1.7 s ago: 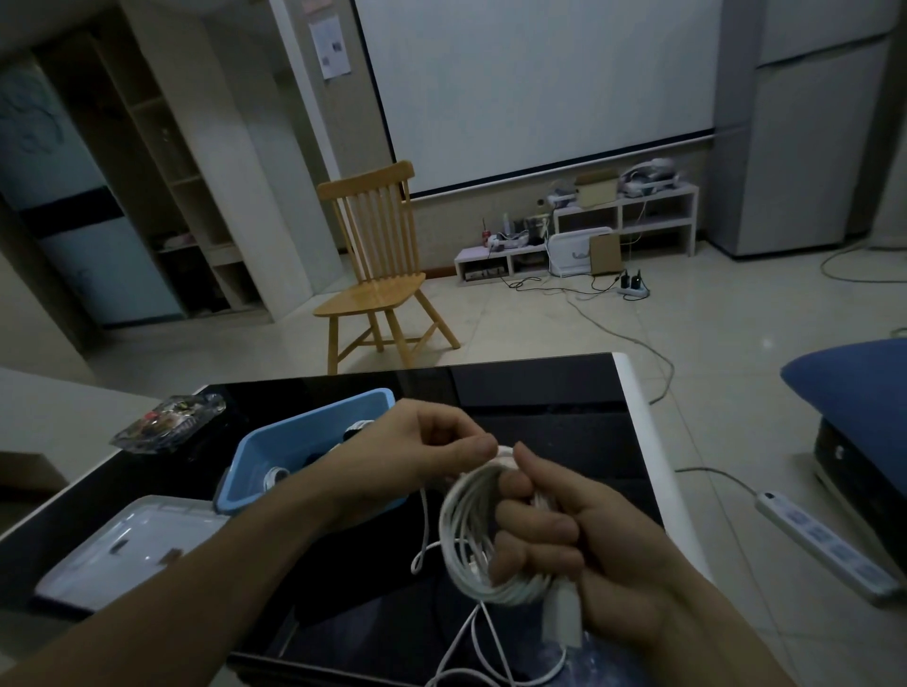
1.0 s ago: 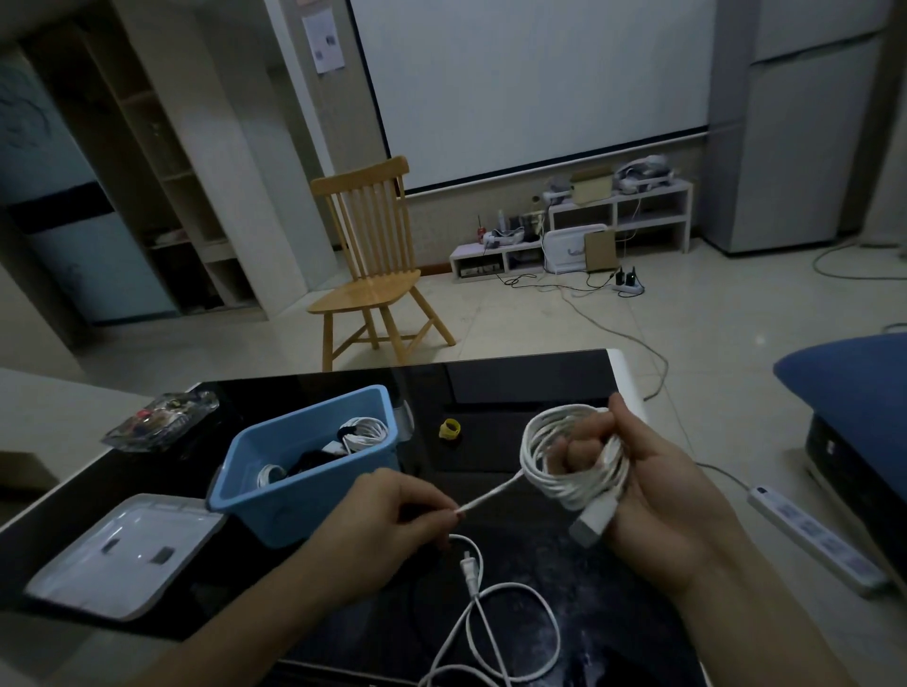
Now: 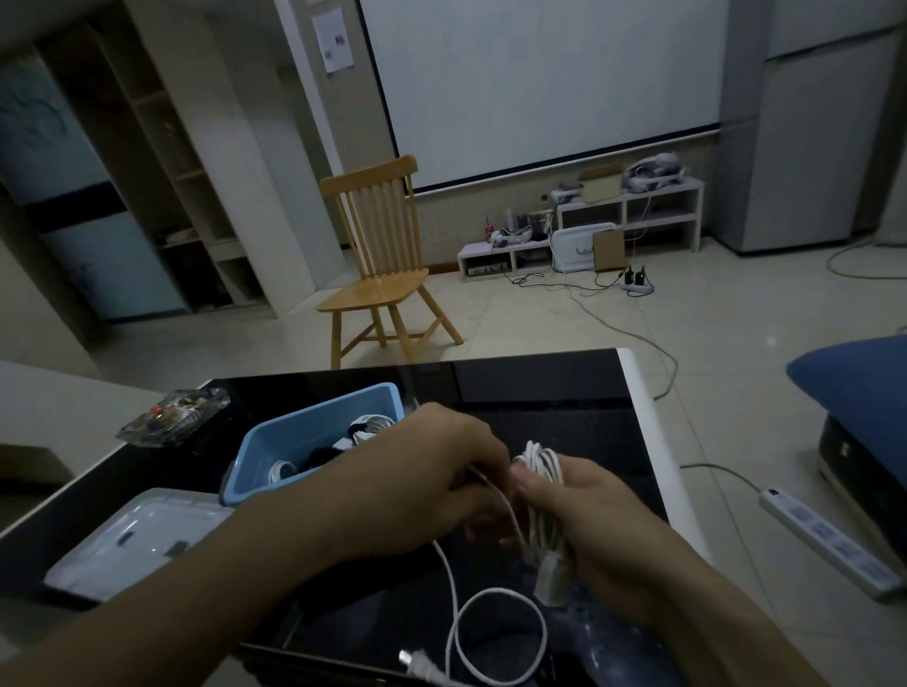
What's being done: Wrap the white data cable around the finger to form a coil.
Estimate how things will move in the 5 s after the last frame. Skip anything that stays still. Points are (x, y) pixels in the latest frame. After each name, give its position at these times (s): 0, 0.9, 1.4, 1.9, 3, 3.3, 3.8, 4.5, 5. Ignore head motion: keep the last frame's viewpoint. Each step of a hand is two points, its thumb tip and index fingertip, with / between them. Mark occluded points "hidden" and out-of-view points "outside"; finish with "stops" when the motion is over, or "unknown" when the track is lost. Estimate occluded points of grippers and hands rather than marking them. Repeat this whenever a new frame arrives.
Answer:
white data cable: (543, 513) (502, 502) (560, 456) (581, 473) (470, 523) (504, 485) (578, 447) (530, 506) (474, 537)
left hand: (515, 495)/(519, 493) (502, 405)/(508, 408) (507, 499)/(523, 509) (494, 553)/(507, 567) (470, 408)/(468, 410) (482, 438)/(492, 456) (502, 535)/(518, 539) (528, 502)/(520, 512) (499, 406)/(503, 413)
right hand: (512, 464)/(489, 491) (534, 415)/(526, 468) (588, 386)/(535, 412) (575, 417)/(551, 428) (491, 449)/(487, 497) (537, 411)/(528, 454) (611, 384)/(549, 396) (498, 454)/(469, 479) (500, 428)/(478, 515)

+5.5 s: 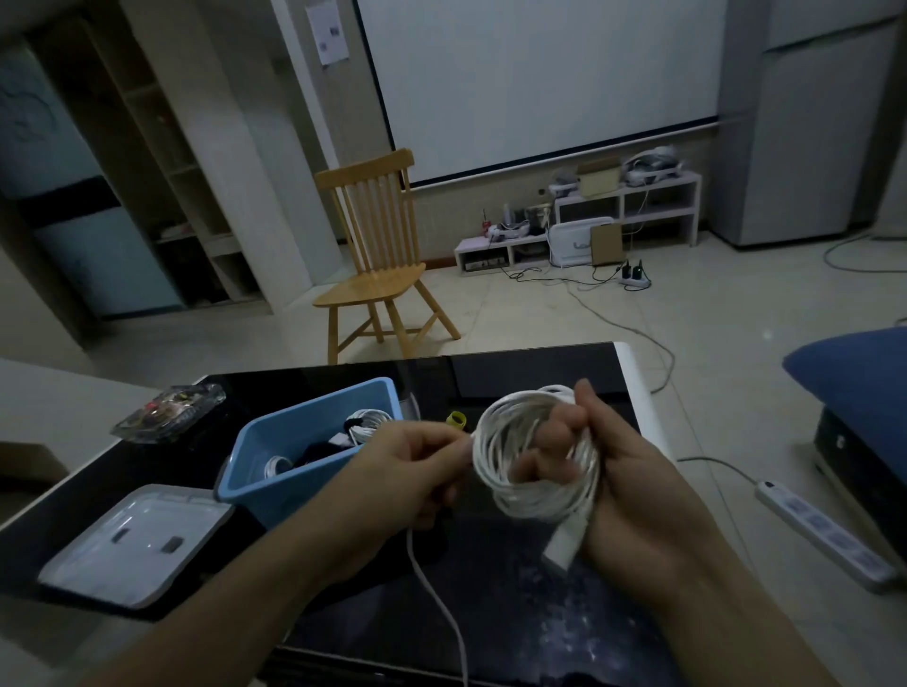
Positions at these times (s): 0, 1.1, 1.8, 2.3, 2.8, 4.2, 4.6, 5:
white data cable: (534, 456) (513, 521) (478, 510) (539, 454) (571, 471) (486, 483) (560, 438) (568, 447)
left hand: (482, 440)/(497, 470) (507, 481)/(505, 489) (482, 412)/(480, 429) (473, 515)/(494, 530) (512, 598)/(531, 584) (460, 426)/(470, 447) (467, 504)/(488, 508) (475, 524)/(494, 507)
right hand: (574, 376)/(567, 423) (472, 474)/(455, 516) (513, 426)/(508, 486) (580, 386)/(538, 403) (565, 413)/(544, 415) (533, 407)/(518, 461) (605, 368)/(567, 388) (572, 397)/(556, 399)

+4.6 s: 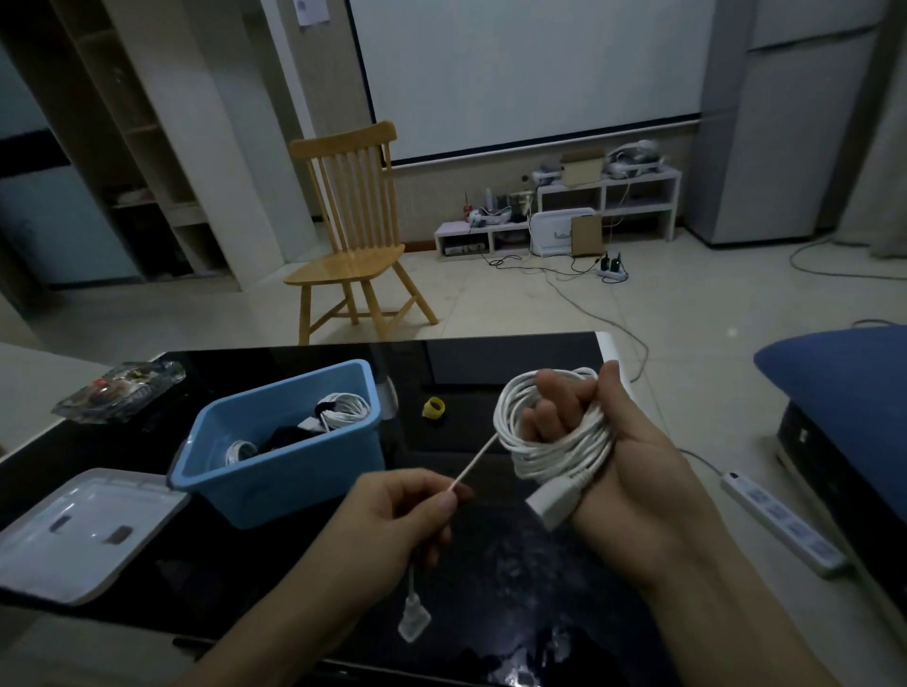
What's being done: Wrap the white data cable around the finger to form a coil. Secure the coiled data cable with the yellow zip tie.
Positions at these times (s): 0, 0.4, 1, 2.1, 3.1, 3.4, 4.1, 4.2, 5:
white data cable: (554, 429) (560, 439) (451, 452) (400, 550) (404, 538) (407, 522) (356, 462) (355, 462) (404, 517)
yellow cable tie: (434, 409) (434, 409) (434, 409) (434, 409) (434, 409) (434, 409) (431, 406) (431, 403) (435, 452)
left hand: (450, 497)/(473, 502) (459, 520)/(480, 501) (439, 452)/(461, 441) (412, 485)/(444, 467) (400, 485)/(423, 474) (390, 473)/(412, 451) (347, 431)/(359, 419) (344, 433)/(357, 418) (398, 470)/(416, 464)
right hand: (607, 355)/(566, 375) (565, 385)/(548, 387) (432, 437)/(415, 455) (382, 500)/(379, 528) (404, 488)/(395, 504) (399, 494)/(389, 487) (426, 428)/(424, 414) (428, 425)/(426, 418) (430, 449)/(432, 433)

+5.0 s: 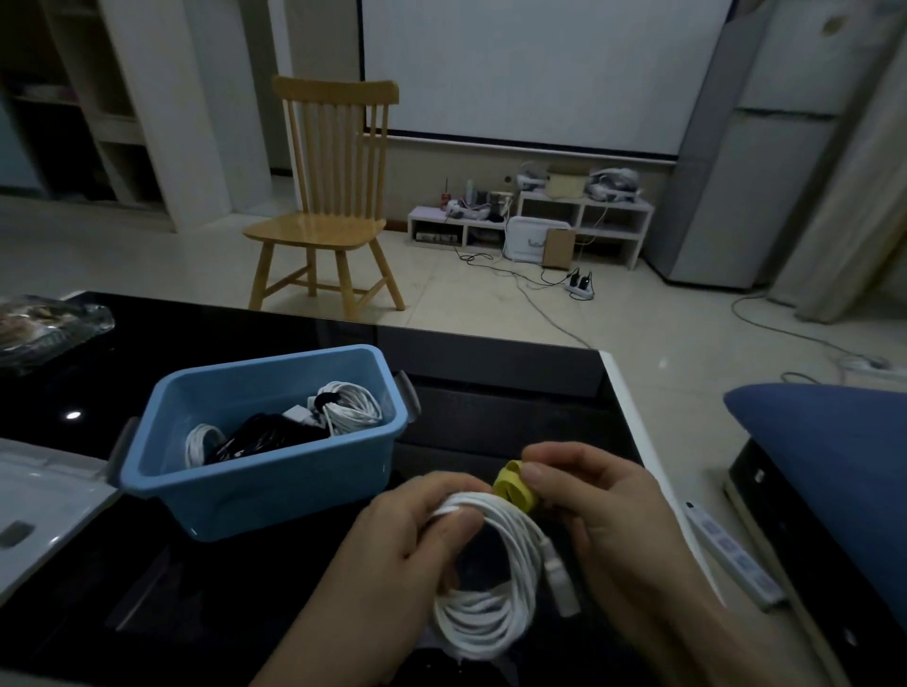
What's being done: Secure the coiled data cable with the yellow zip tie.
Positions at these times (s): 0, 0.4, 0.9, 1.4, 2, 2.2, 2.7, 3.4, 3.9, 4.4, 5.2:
white data cable: (489, 574) (498, 570) (510, 576) (493, 566) (489, 566) (494, 563) (497, 571) (507, 560) (512, 562) (517, 565) (521, 563)
yellow cable tie: (514, 486) (505, 483) (499, 473) (470, 496) (472, 513) (479, 506) (479, 483) (511, 472) (511, 468) (523, 474) (533, 490)
left hand: (475, 507)/(504, 503) (487, 507)/(514, 490) (491, 499)/(511, 497) (466, 493)/(498, 483) (479, 509)/(505, 492) (493, 490)/(507, 482) (491, 480)/(516, 481) (505, 509)/(533, 487) (520, 510)/(518, 492) (528, 504)/(533, 502) (548, 528)/(551, 520)
right hand: (522, 485)/(517, 463) (525, 488)/(516, 477) (505, 508)/(511, 456) (481, 532)/(461, 474) (496, 500)/(489, 509) (507, 516)/(501, 503) (481, 514)/(502, 449) (516, 488)/(528, 443) (519, 486)/(529, 434) (532, 485)/(542, 436) (545, 515)/(540, 458)

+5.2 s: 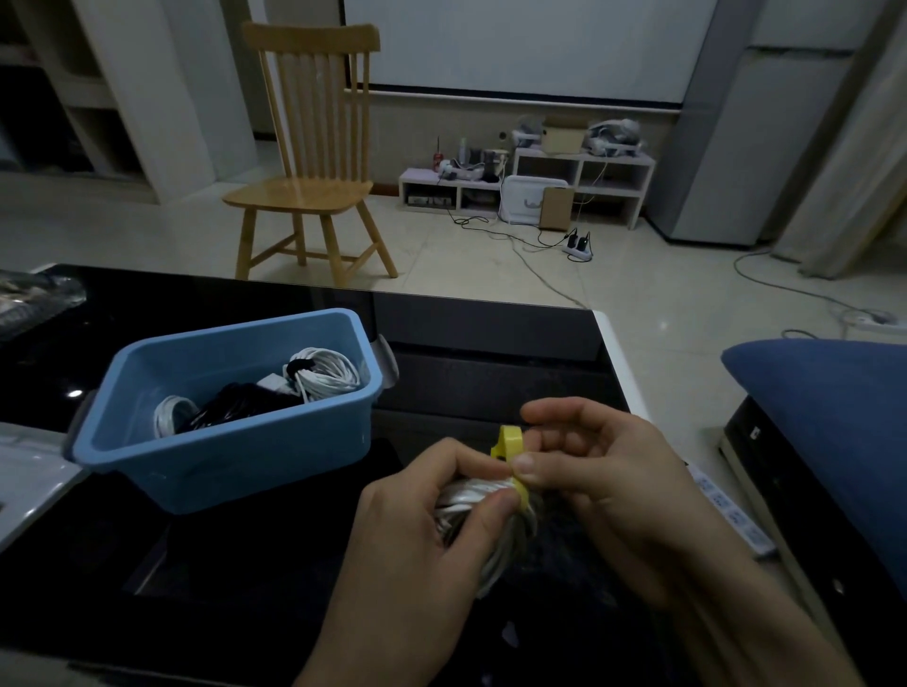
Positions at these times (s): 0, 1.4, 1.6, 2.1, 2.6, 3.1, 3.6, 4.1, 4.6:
white data cable: (489, 531) (469, 534) (470, 536) (463, 543) (469, 546) (470, 549) (460, 529) (361, 489) (238, 421)
yellow cable tie: (509, 453) (490, 479) (487, 480) (468, 494) (460, 491) (475, 437) (457, 435) (386, 421) (284, 360)
left hand: (519, 493)/(522, 485) (481, 467)/(489, 474) (482, 468)/(486, 473) (466, 465)/(473, 469) (453, 455)/(463, 462) (462, 466)/(473, 464) (449, 444)/(465, 444) (350, 413)/(333, 398) (165, 367)/(174, 365)
right hand: (519, 479)/(517, 420) (471, 505)/(467, 481) (479, 504)/(469, 491) (478, 512)/(464, 456) (445, 531)/(487, 475) (457, 463)/(481, 467) (457, 457)/(463, 442) (358, 441)/(352, 408) (246, 382)/(244, 352)

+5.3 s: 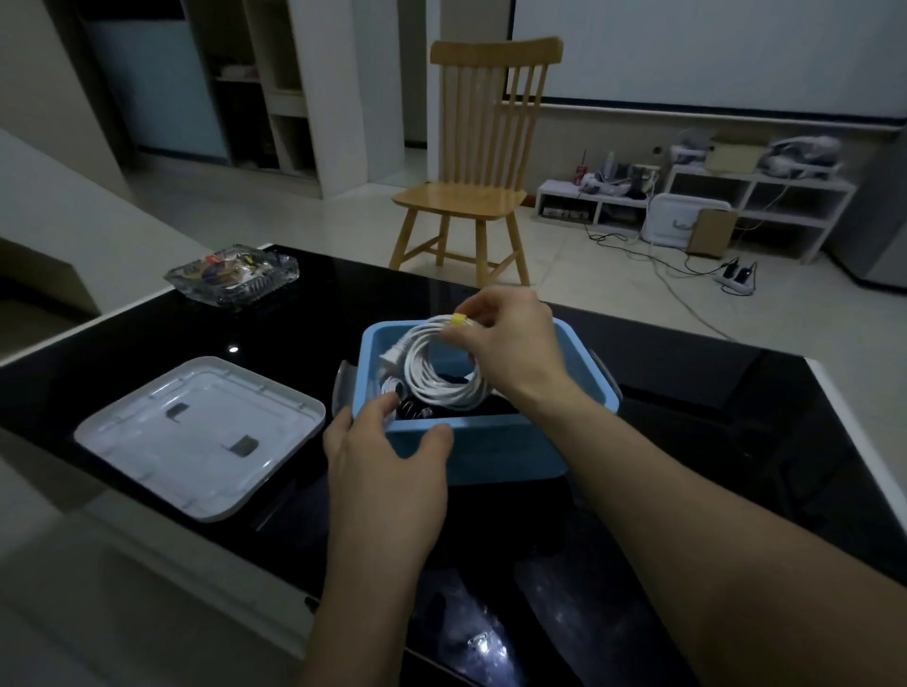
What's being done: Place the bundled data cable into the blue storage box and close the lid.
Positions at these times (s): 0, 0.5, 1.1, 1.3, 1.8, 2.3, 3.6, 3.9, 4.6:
white data cable: (439, 365) (496, 435) (496, 435) (496, 435) (496, 435) (496, 435) hidden hidden hidden
yellow cable tie: (458, 320) (498, 411) (498, 411) (498, 411) (498, 411) (498, 411) hidden hidden hidden
blue storage box: (482, 399) (476, 399) (545, 432) (568, 454) (670, 507) stops
white box lid with gray handle: (203, 433) (203, 433) (203, 433) (203, 432) (276, 381) (515, 240) (556, 425) (555, 431) (550, 431)
left hand: (441, 414)/(403, 379) (437, 412)/(391, 373) (302, 498)/(297, 468) (271, 528)/(277, 493) (281, 396)/(285, 370) (469, 318)/(428, 278) (444, 421)/(436, 408) (440, 444)/(434, 425) (449, 438)/(416, 404)
right hand: (439, 324)/(454, 317) (567, 383)/(569, 346) (670, 441)/(650, 396) (691, 470)/(670, 418) (717, 479)/(729, 438) (842, 428)/(803, 354) (729, 446)/(733, 461) (723, 459)/(728, 475) (710, 465)/(720, 418)

